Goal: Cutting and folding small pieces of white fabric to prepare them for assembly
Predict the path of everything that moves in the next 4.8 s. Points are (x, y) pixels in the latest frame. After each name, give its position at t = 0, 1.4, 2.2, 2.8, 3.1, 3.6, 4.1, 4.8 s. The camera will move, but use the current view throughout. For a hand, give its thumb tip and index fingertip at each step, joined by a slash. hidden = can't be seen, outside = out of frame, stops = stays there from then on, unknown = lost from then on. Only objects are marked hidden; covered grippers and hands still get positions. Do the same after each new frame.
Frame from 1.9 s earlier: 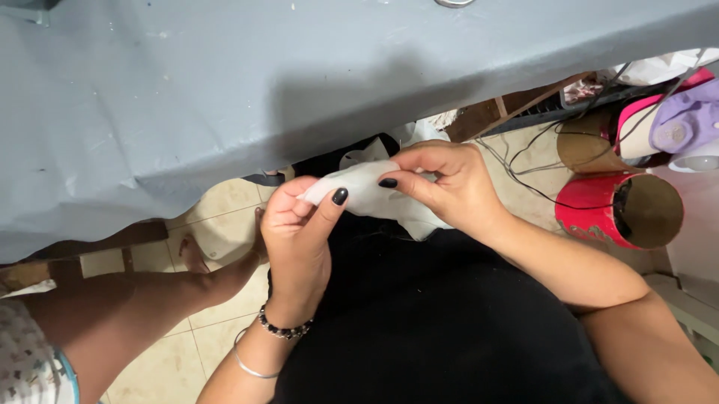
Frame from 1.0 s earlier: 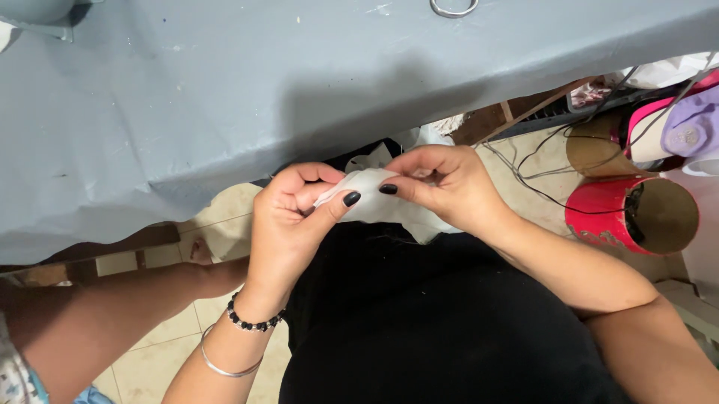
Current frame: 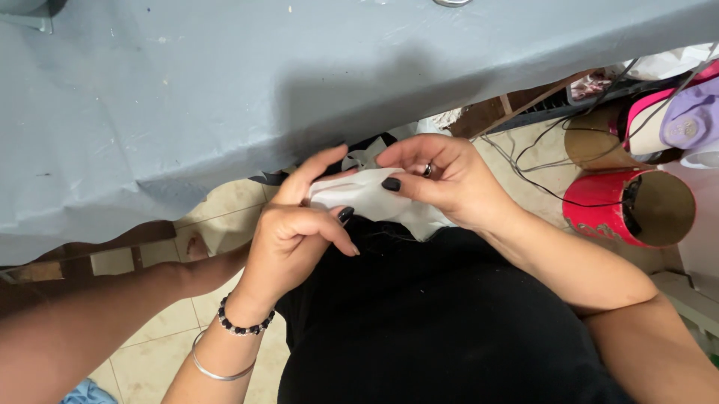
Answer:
left hand: (342, 211)/(354, 248) (345, 205)/(350, 193) (351, 207)/(358, 184) (343, 205)/(352, 179) (340, 204)/(358, 181) (355, 214)/(374, 194) (359, 218)/(373, 194) (360, 228)/(372, 201)
right hand: (390, 180)/(380, 161) (379, 188)/(370, 165) (386, 182)/(383, 165) (397, 206)/(411, 203) (383, 211)/(379, 209) (381, 210)/(390, 201) (386, 207)/(396, 199) (386, 211)/(395, 187)

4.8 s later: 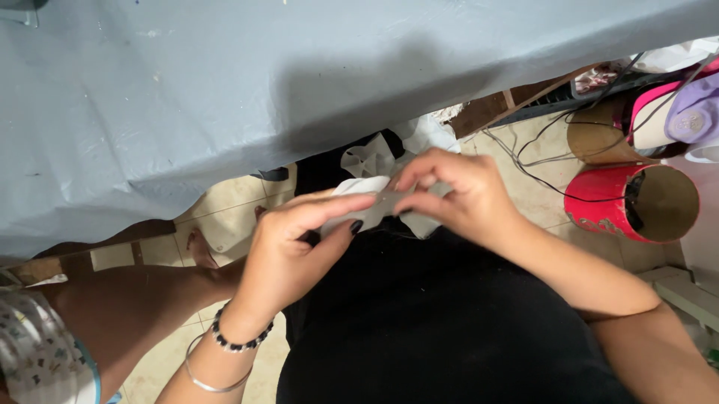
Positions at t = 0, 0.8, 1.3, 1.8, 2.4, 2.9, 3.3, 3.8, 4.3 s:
scalloped white fabric strip: (376, 204) (386, 236) (374, 219) (371, 205) (394, 213) (377, 231) (336, 237) (262, 271) (221, 264)
left hand: (358, 226)/(371, 198) (311, 264)/(326, 266) (326, 239)/(318, 210) (315, 220)/(318, 196) (371, 197)/(375, 190) (329, 230)/(341, 226) (277, 235)/(289, 238) (204, 279)/(214, 262) (111, 278)/(135, 309)
right hand: (386, 208)/(394, 183) (409, 217)/(391, 196) (405, 186)/(400, 180) (381, 178)/(381, 175) (404, 170)/(391, 176) (431, 233)/(421, 219) (436, 265)/(409, 237) (386, 267)/(327, 193) (385, 243)/(377, 222)

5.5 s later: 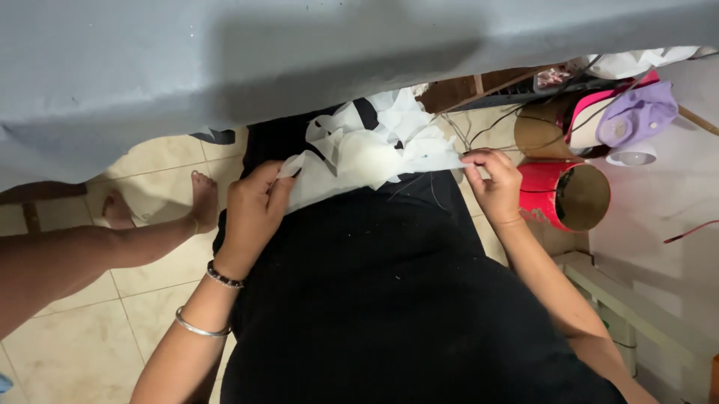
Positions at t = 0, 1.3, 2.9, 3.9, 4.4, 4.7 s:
scalloped white fabric strip: (365, 166) (309, 188) (314, 191) (346, 177) (343, 181) (303, 195)
left hand: (285, 172)/(292, 168) (279, 169)/(285, 197) (280, 195)/(290, 186) (279, 190)/(291, 184) (279, 185)/(290, 184) (273, 184)/(290, 188)
right hand: (465, 160)/(464, 161) (325, 178)/(325, 170) (354, 223)/(346, 204) outside (406, 150)/(411, 150) (317, 200)/(324, 197)

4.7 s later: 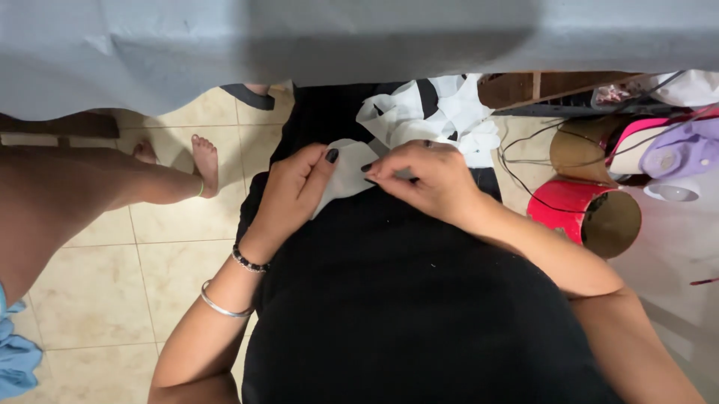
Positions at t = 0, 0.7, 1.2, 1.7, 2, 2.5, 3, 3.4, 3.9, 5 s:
scalloped white fabric strip: (351, 172) (357, 179) (360, 179) (362, 182) (377, 178) (367, 188) (373, 163) (397, 166) stops
pile of white fabric scraps: (425, 114) (425, 114) (425, 114) (425, 114) (425, 114) (425, 114) (425, 114) (398, 116) (396, 107) (415, 103)
sewing pin: (364, 176) (361, 171) (366, 174) (369, 179) (349, 183) hidden hidden hidden hidden hidden
left hand: (324, 156)/(338, 163) (339, 162)/(349, 168) (343, 159)/(356, 163) (347, 165)/(360, 169) (324, 169)/(337, 174) (315, 183)/(327, 181) (363, 182)/(363, 127) (380, 181)/(375, 160) (373, 166)/(378, 156) (370, 167)/(377, 157)
right hand: (370, 178)/(377, 176) (374, 169)/(368, 166) (377, 169)/(379, 167) (377, 196)/(378, 160) (424, 131)/(402, 128) (413, 169)/(413, 160) (397, 152)/(397, 148) (405, 136)/(395, 103) (417, 109)/(409, 108) (408, 143)/(401, 140)

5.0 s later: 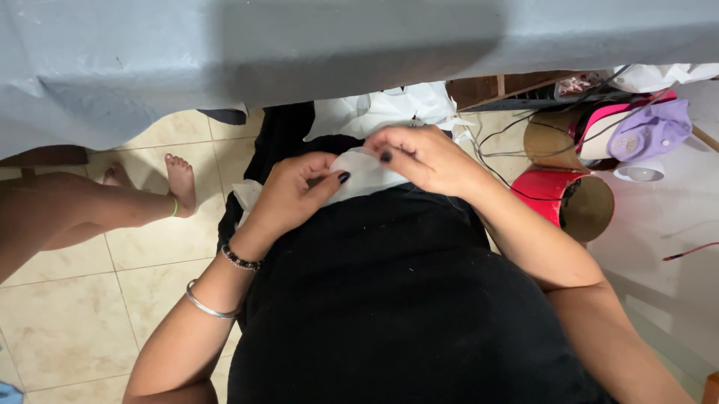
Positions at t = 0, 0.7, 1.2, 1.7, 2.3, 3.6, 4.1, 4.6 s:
left hand: (341, 179)/(347, 167) (350, 169)/(353, 163) (355, 168)/(355, 160) (352, 167)/(355, 160) (352, 169)/(328, 191) (347, 169)/(351, 167) (350, 173)/(355, 168) (352, 173)/(356, 167)
right hand: (375, 153)/(369, 150) (365, 157)/(366, 152) (363, 156)/(360, 147) (382, 161)/(373, 143) outside (384, 176)/(382, 171) (373, 173)/(370, 174) (378, 175)/(377, 173)

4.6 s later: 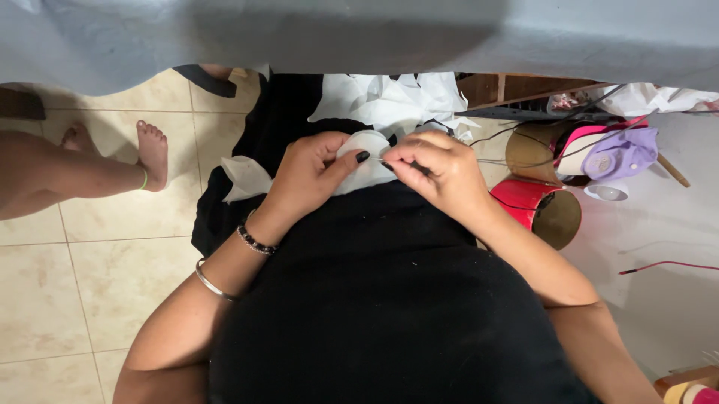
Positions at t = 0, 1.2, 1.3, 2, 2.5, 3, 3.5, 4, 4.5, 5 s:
scalloped white fabric strip: (364, 166) (383, 166) (387, 168) (359, 168) (377, 165) (377, 162) (382, 161) (374, 162) (385, 160) (384, 158)
green-headed sewing pin: hidden (426, 157) (426, 161) (401, 162) (383, 163) (382, 161) (382, 166) (386, 168) (421, 162) (403, 152)
left hand: (357, 156)/(361, 151) (350, 161)/(354, 160) (351, 165)/(352, 163) (307, 160)/(310, 143) (369, 166)/(365, 145) (372, 146)/(379, 134) (377, 158)/(381, 141) (373, 143)/(379, 145) (376, 141)/(381, 140) (376, 141)/(382, 134)
right hand: (389, 160)/(388, 158) (448, 155)/(455, 129) (441, 148)/(444, 136) (395, 156)/(409, 136) (395, 153)/(401, 148) (392, 148)/(395, 131) (403, 138)/(415, 110) (389, 169)/(392, 163) (426, 164)/(434, 164) (407, 158)/(406, 151)

